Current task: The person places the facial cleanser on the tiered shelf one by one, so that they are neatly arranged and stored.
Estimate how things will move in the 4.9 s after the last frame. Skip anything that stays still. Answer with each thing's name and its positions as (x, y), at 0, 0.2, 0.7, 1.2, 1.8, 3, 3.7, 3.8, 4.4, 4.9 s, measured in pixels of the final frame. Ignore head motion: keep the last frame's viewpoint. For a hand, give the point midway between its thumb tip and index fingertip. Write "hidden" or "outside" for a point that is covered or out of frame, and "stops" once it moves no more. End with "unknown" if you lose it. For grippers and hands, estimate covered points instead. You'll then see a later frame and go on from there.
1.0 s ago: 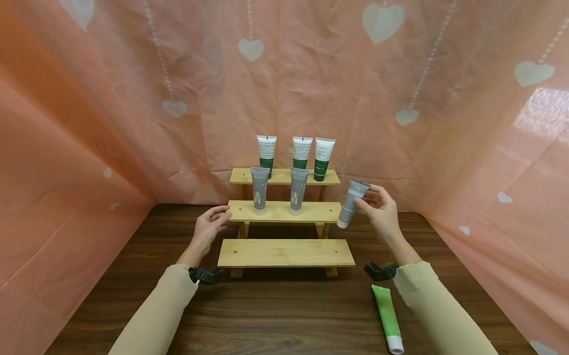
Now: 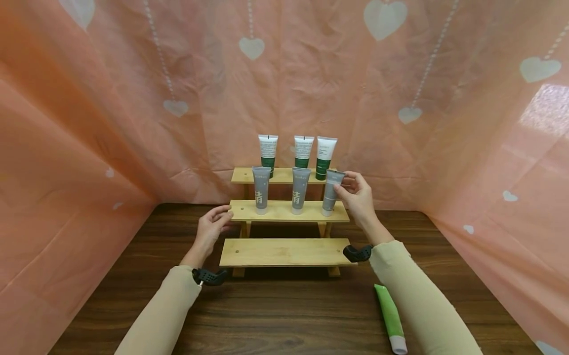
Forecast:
right hand: (343, 180) (343, 180) (356, 191) (368, 205) (392, 232) (414, 276) (404, 296) (403, 297) (395, 299) (389, 296)

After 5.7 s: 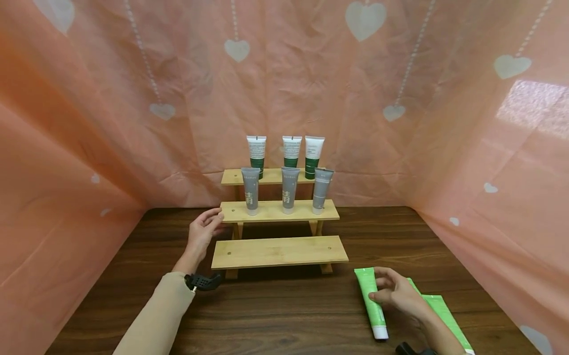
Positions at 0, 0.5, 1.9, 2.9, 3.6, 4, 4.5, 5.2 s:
green facial cleanser tube: (372, 303) (371, 290) (329, 257) (283, 239) (261, 234) (255, 234) (251, 234) (251, 234)
right hand: (376, 280) (379, 268) (342, 240) (294, 224) (273, 220) (265, 219) (259, 219) (267, 227)

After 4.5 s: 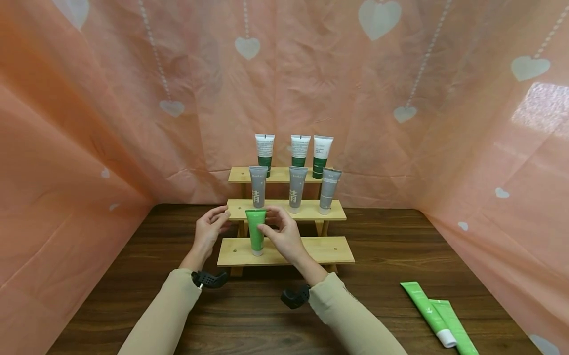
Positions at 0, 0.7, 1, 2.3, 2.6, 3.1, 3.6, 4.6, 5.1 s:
right hand: (265, 218) (273, 225) (280, 231) (324, 251) (338, 255) (360, 262) (386, 266) (431, 284) (431, 296)

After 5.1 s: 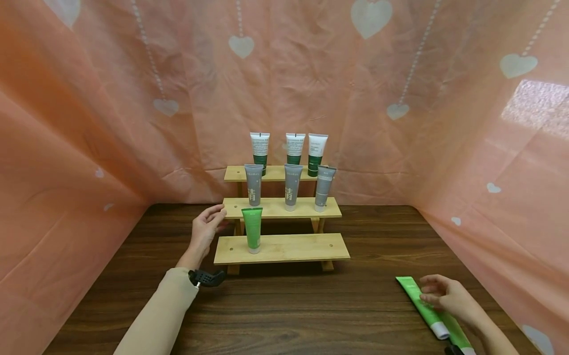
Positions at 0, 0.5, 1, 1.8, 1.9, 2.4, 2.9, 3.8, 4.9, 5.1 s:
green facial cleanser tube: (422, 307) (414, 307) (408, 306) (404, 302) (402, 299) (398, 287) (392, 279) (373, 264) (337, 246) (331, 243)
right hand: (425, 290) (419, 293) (409, 290) (402, 287) (402, 285) (400, 273) (397, 266) (380, 255) (348, 238) (341, 235)

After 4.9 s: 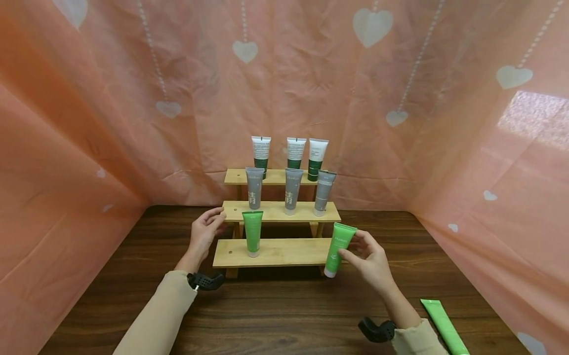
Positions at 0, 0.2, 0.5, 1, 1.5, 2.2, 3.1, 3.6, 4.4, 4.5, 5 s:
green facial cleanser tube: (337, 249) (331, 247) (322, 242) (308, 235) (297, 234) stops
right hand: (348, 242) (341, 239) (332, 234) (319, 228) (308, 224) (305, 228) (336, 242) (356, 250) (399, 266) (405, 268) (432, 276)

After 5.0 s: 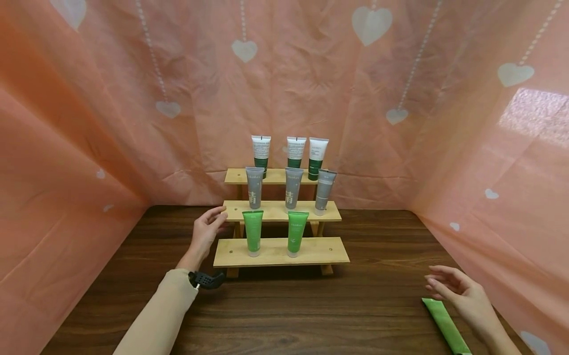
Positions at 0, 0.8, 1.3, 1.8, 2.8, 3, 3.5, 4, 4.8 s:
green facial cleanser tube: (448, 328) (448, 328) (448, 329) (445, 326) (430, 312) (427, 306) (415, 293) (402, 278) (378, 255)
right hand: (433, 275) (447, 302) (452, 312) (446, 313) (431, 294) (428, 288) (419, 276) (409, 264) (390, 246)

